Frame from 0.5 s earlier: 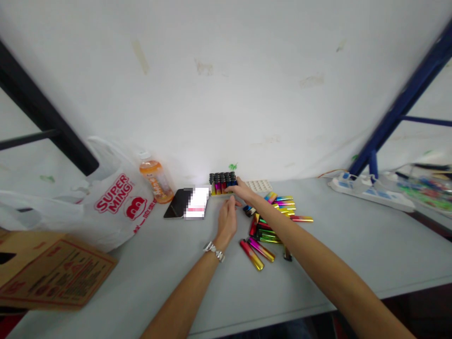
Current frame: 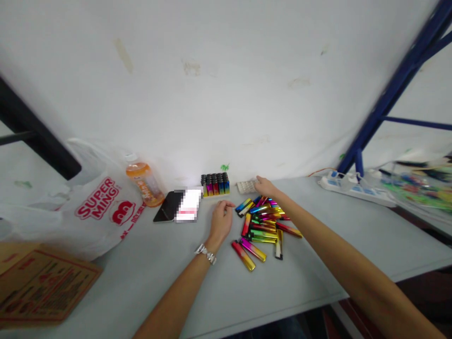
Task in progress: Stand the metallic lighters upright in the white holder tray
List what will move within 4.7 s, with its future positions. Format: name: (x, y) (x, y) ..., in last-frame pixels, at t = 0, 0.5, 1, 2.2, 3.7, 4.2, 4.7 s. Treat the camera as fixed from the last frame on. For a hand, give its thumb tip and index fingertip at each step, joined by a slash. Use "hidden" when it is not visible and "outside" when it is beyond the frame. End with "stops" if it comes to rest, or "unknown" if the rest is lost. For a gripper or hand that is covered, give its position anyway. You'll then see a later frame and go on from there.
left hand: (228, 207)/(234, 207) (237, 209)/(238, 205) (261, 220)/(256, 205) (237, 201)/(240, 202) (235, 203)/(238, 209) stops
right hand: (254, 186)/(252, 177) (247, 191)/(244, 183) (260, 200)/(258, 194) (252, 213)/(253, 209) (251, 192)/(251, 210) unknown

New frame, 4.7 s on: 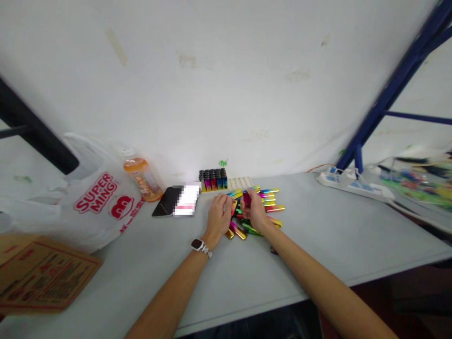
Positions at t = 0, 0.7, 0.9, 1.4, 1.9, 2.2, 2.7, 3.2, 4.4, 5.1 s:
pink and gold metallic lighter: (247, 200) (241, 184) (235, 176) (228, 176) stops
gold metallic lighter: hidden hidden hidden hidden hidden hidden hidden (231, 197) hidden (243, 200)
left hand: (230, 198)/(235, 205) (228, 197)/(233, 204) (227, 196)/(232, 204) (225, 196)/(231, 206) (224, 197)/(230, 205) (223, 197)/(229, 204) (218, 197)/(225, 201) (212, 195)/(220, 199) (215, 196)/(224, 202) (216, 196)/(225, 202)
right hand: (246, 188)/(243, 206) (235, 179)/(236, 180) (232, 172)/(233, 172) (229, 172)/(227, 171) (228, 170)/(225, 171) (231, 175)/(224, 169) (237, 191)/(233, 188) (235, 201)/(231, 195) unknown

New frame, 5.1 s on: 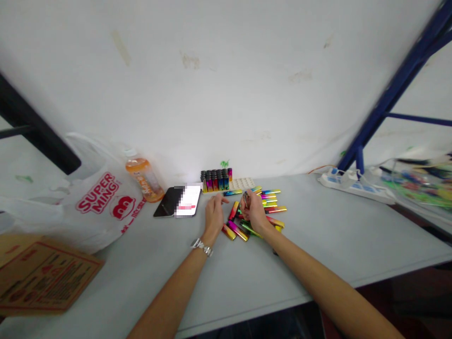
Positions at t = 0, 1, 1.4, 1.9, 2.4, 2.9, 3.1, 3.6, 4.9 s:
gold metallic lighter: (246, 201) (247, 200) (248, 195) (239, 176) (234, 174) stops
right hand: (246, 189)/(244, 208) (247, 191)/(245, 207) (246, 182)/(240, 189) (240, 174)/(239, 172) (237, 173)/(233, 172) (240, 178)/(233, 167) (240, 179)/(233, 167) (253, 200)/(246, 195) (250, 184)/(244, 204)

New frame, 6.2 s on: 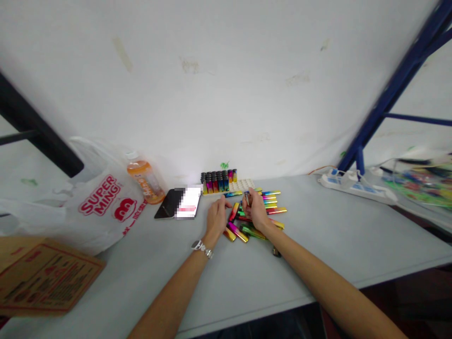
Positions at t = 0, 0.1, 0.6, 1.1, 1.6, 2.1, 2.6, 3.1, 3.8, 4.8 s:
gold metallic lighter: (249, 200) (249, 200) (247, 200) (247, 199) (243, 192) (240, 176) stops
left hand: (222, 197)/(231, 208) (223, 197)/(231, 208) (222, 197)/(231, 208) (223, 197)/(231, 208) (224, 197)/(231, 209) (223, 198)/(231, 209) (223, 198)/(231, 210) (223, 198)/(231, 210) (223, 198)/(231, 209) (216, 196)/(221, 200)
right hand: (248, 187)/(246, 207) (250, 187)/(246, 206) (247, 189)/(245, 209) (248, 186)/(243, 206) (239, 191)/(241, 193) (243, 176)/(242, 171) (242, 174)/(239, 172) (241, 172)/(238, 171) (245, 181)/(238, 169) (232, 197)/(232, 193)

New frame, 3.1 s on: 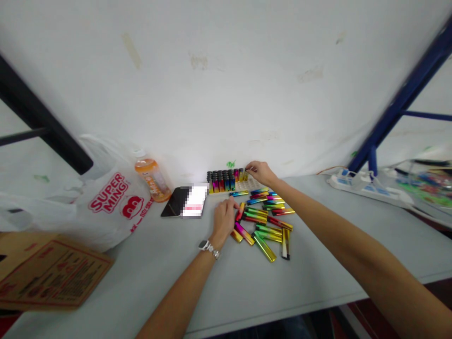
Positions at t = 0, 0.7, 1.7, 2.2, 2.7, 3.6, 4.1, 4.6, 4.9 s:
blue and gold metallic lighter: (239, 193) (239, 193) (238, 192) (258, 190) (260, 197) (262, 197) (260, 197) (258, 196) (257, 195)
left hand: (231, 197)/(239, 209) (231, 197)/(239, 209) (224, 195)/(229, 200) (228, 197)/(235, 205) (230, 196)/(238, 209) stops
right hand: (249, 172)/(246, 170) (252, 181)/(245, 168) (240, 197)/(239, 192) (251, 186)/(251, 189) (260, 186)/(257, 203) (265, 183)/(258, 201) (259, 190)/(257, 201) unknown

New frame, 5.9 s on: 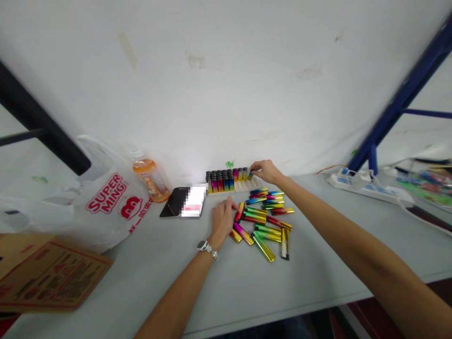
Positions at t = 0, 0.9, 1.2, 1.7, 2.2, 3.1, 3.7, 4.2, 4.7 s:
blue and gold metallic lighter: (258, 190) (258, 190) (258, 190) (254, 193) (257, 190) (263, 198) stops
right hand: (254, 173)/(249, 172) (256, 175)/(250, 168) (258, 188)/(250, 179) (253, 201)/(252, 196) (255, 179)/(254, 182) (261, 189)/(258, 202) (264, 185)/(258, 202) (262, 188)/(259, 203) (264, 184)/(254, 198)

